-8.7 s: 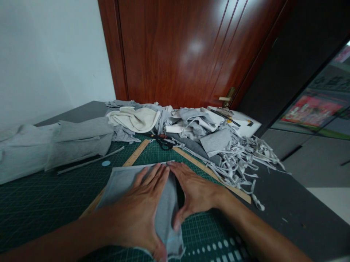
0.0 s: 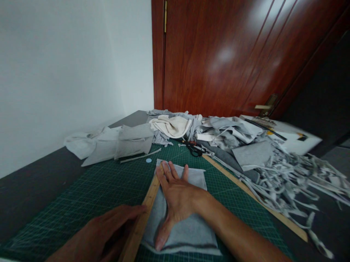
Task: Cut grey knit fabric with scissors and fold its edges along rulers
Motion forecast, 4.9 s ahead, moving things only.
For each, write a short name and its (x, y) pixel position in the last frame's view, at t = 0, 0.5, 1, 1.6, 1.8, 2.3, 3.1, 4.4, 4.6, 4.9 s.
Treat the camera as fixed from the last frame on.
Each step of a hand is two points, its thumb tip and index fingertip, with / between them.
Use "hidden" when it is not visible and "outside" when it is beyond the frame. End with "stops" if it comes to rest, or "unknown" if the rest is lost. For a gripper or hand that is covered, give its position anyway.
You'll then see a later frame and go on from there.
wooden ruler: (143, 215) (146, 212) (148, 209) (148, 208) (148, 208) (148, 207) (147, 205) (151, 194) stops
right hand: (157, 258)/(156, 167) (156, 255)/(154, 169) (157, 257)/(154, 169) (155, 252)/(159, 164) (150, 248)/(164, 167) (154, 250)/(162, 169) (156, 253)/(164, 169) unknown

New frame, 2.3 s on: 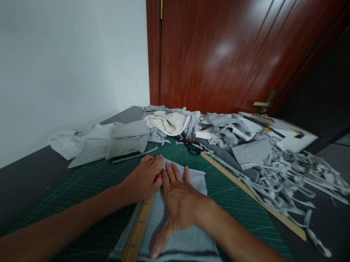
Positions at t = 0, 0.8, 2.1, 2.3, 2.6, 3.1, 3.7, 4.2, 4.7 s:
wooden ruler: (144, 211) (142, 208) (150, 180) stops
left hand: (159, 174)/(168, 165) (161, 164)/(166, 162) (185, 190)/(193, 199) (186, 174)/(190, 179) (167, 159)/(172, 161) (172, 179)/(180, 166) (177, 186)/(191, 176) (192, 187)/(200, 170) (202, 232)/(204, 173)

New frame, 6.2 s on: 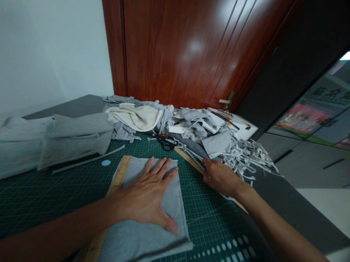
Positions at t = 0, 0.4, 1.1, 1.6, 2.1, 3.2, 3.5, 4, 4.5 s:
wooden ruler: (208, 175) (209, 176) (221, 186) (206, 181) (208, 222) (195, 211) (192, 208) (193, 211) (198, 214)
right hand: (207, 174)/(203, 167) (197, 168)/(194, 169) (201, 163)/(202, 163) (196, 150)/(194, 143) (198, 251)/(203, 228) unknown

